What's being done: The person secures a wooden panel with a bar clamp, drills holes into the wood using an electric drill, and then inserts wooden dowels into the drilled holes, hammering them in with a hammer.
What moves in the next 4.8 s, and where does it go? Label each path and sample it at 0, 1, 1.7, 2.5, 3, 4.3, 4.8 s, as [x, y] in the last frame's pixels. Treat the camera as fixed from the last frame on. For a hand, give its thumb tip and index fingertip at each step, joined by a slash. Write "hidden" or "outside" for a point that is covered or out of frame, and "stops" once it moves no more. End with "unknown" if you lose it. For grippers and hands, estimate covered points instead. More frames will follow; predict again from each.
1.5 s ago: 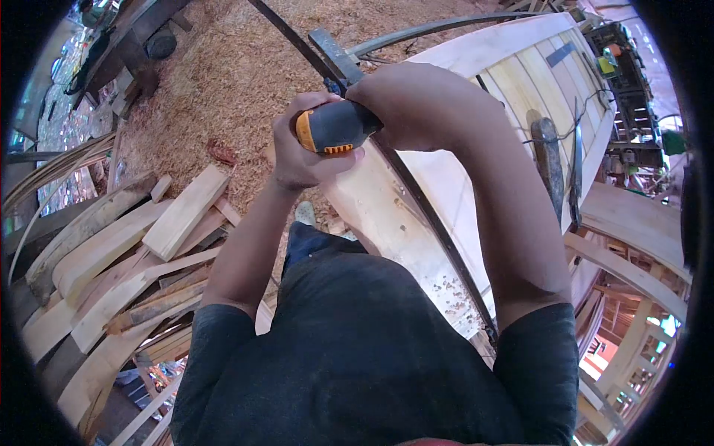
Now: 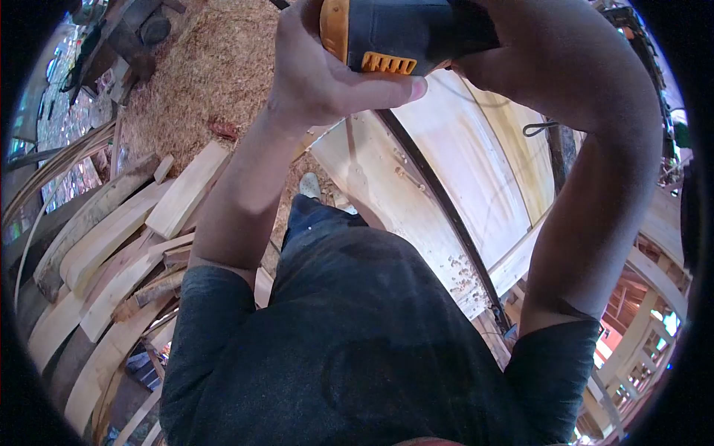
orange and black electric drill: [396, 39] [387, 57] [373, 73] [504, 173] [496, 171] [502, 188] [502, 188]
left hand: [402, 97]/outside [398, 107]/[365, 16] [398, 101]/[370, 46] [516, 266]/[524, 263] [415, 216]/[423, 203] [388, 227]/[417, 187] [388, 246]/[421, 230]
right hand: [480, 62]/[464, 46] [465, 73]/[440, 54] [444, 70]/[420, 58] [541, 191]/[504, 179] [494, 189]/[514, 165] [467, 267]/[499, 265] [365, 336]/[372, 338]

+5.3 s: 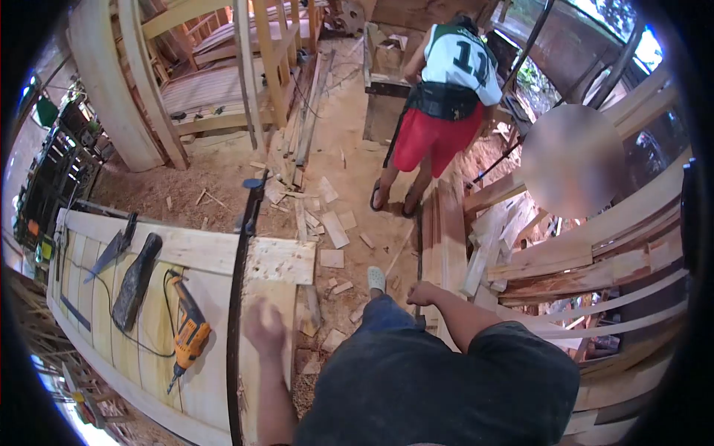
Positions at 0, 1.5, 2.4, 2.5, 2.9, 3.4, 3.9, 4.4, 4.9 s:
left hand: [274, 309]/[262, 298] [222, 189]/[223, 196] [157, 184]/[160, 188] [155, 174]/[156, 177] [101, 151]/[101, 153] [86, 173]/[86, 175] [68, 181]/[69, 183] [59, 198]/[60, 200] [47, 215]/[43, 218]
right hand: [407, 303]/[414, 300] [340, 116]/[342, 116] [188, 126]/[188, 125] [186, 126]/[188, 127] [158, 130]/[160, 131] [134, 131]/[137, 131] [87, 156]/[88, 157] [89, 159]/[90, 159] [63, 195]/[64, 196]

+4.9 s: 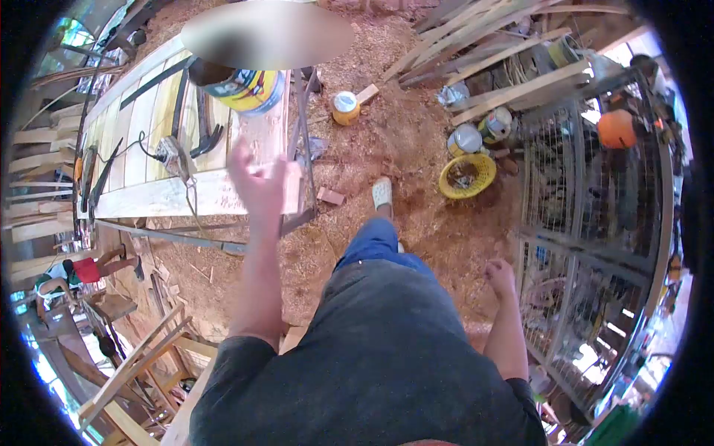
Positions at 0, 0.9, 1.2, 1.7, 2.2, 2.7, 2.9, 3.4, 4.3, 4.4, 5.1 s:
green and yellow can of dowels: [243, 85] [233, 75] [234, 84] [233, 81] [244, 66] [240, 44] [244, 56] [181, 25] stops
left hand: [282, 159]/[242, 137] [258, 61]/[240, 69] [261, 62]/[245, 75] [256, 58]/[249, 64] [266, 36]/[269, 39] [257, 13]/[263, 19] [261, 26]/[266, 29] outside [193, 91]/[199, 117] [191, 100]/[195, 124] [195, 122]/[197, 133]
right hand: [488, 266]/[488, 263] [489, 69]/[489, 72] [458, 2]/[458, 4] [426, 1]/[428, 3] outside outside outside outside outside outside outside

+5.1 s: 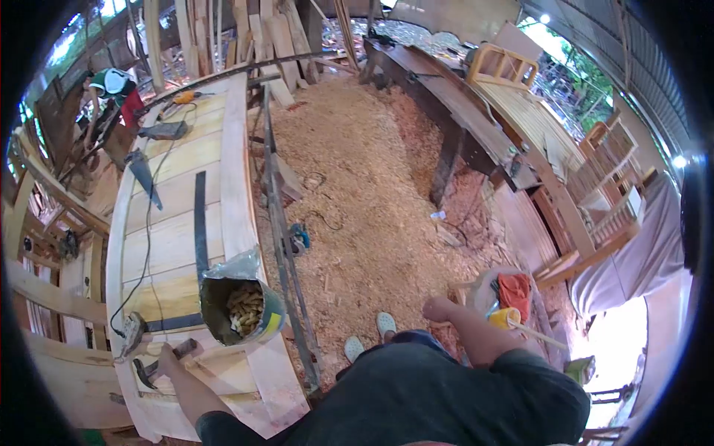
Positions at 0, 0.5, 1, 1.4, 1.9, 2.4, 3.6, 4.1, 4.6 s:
green and yellow can of dowels: [241, 308] [241, 308] [241, 308] [239, 305] [323, 172] [349, 122] [357, 46] [317, 43] [265, 32]
claw hammer with wooden handle: [165, 360] [152, 386] [269, 270] [447, 277] [458, 242] [449, 174] [392, 67] [344, 50] [300, 38]
left hand: [169, 344]/[164, 346] [155, 374]/[158, 375] [229, 342]/[192, 329] [230, 326]/[243, 327] [315, 175]/[320, 177] [344, 112]/[346, 114] [352, 40]/[351, 42] [321, 36]/[317, 40] [281, 23]/[281, 24]
right hand: [424, 315]/[427, 314] [425, 294]/[428, 296] [258, 273]/[264, 260] [443, 283]/[449, 279] [455, 244]/[457, 246] [449, 178]/[453, 184] [396, 70]/[398, 70] [368, 54]/[371, 54] [314, 41]/[314, 39]

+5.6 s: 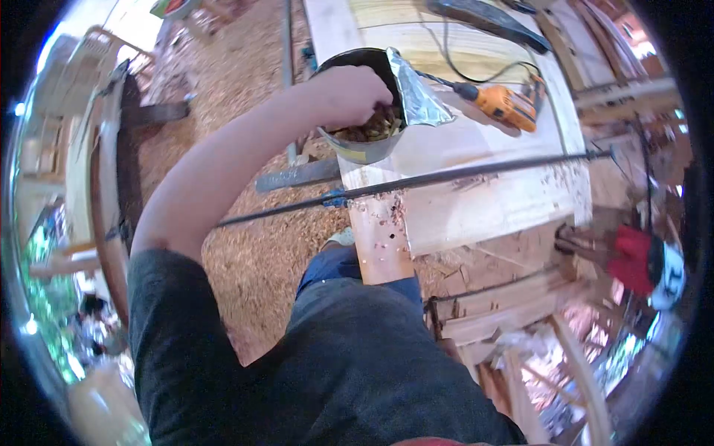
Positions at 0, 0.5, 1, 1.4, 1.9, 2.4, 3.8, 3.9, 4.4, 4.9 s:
claw hammer with wooden handle: [434, 317] [494, 285] [484, 299] [512, 307] [522, 270] [454, 256] [478, 254] [519, 344] [522, 338] [476, 276]
short wooden dowel: hidden hidden [363, 109] [387, 205] [386, 199] [395, 203] [389, 211] stops
left hand: [371, 104]/[376, 105] [379, 93]/[378, 85] [366, 116]/[368, 91] [387, 214]/[389, 205] [387, 207]/[383, 196] [384, 215]/[389, 201] [356, 209]/[374, 207] [360, 211]/[376, 209] [361, 215]/[376, 212] [361, 219]/[379, 211]
right hand: [434, 343]/[438, 344] [485, 297]/[487, 301] [476, 316]/[479, 322] [486, 321]/[487, 328] [491, 299]/[495, 301] [437, 296]/[446, 289] [431, 286]/[439, 282] [443, 306]/[451, 296] [441, 291]/[451, 271] [435, 264]/[439, 265]

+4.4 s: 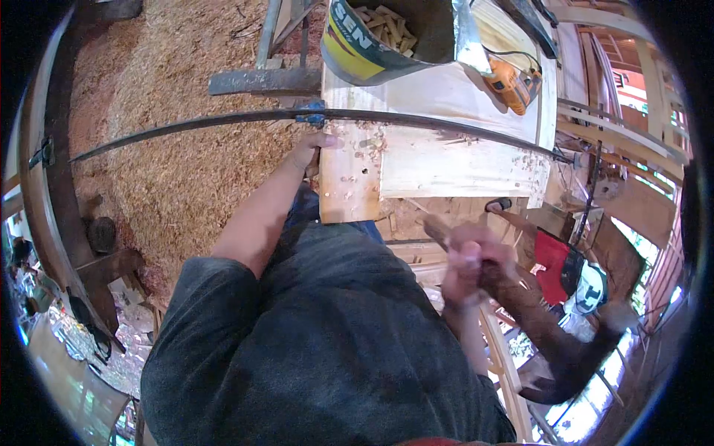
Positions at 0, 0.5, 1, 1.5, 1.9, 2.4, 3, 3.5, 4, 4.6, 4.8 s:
claw hammer with wooden handle: [524, 307] [461, 234] [414, 186] [450, 234] [433, 189] [438, 205] [431, 201] [424, 192] [419, 190] [424, 194] [427, 197]
short wooden dowel: hidden hidden hidden hidden hidden hidden hidden hidden hidden [418, 6] [394, 110]
left hand: [330, 140]/[345, 141] [330, 145]/[348, 141] [329, 144]/[348, 138] [330, 149]/[349, 140] [335, 145]/[353, 135] [334, 147]/[348, 151] [302, 200]/[300, 182] [400, 47]/[397, 41] [404, 34]/[405, 27] outside [396, 128]/[396, 102]
right hand: [444, 247]/[452, 226] [419, 213]/[421, 214] [402, 223]/[410, 218] [404, 212]/[410, 206] [413, 209]/[417, 211] [410, 214]/[415, 221] [417, 225]/[422, 227] [416, 219]/[418, 217] [412, 217]/[415, 210] stops

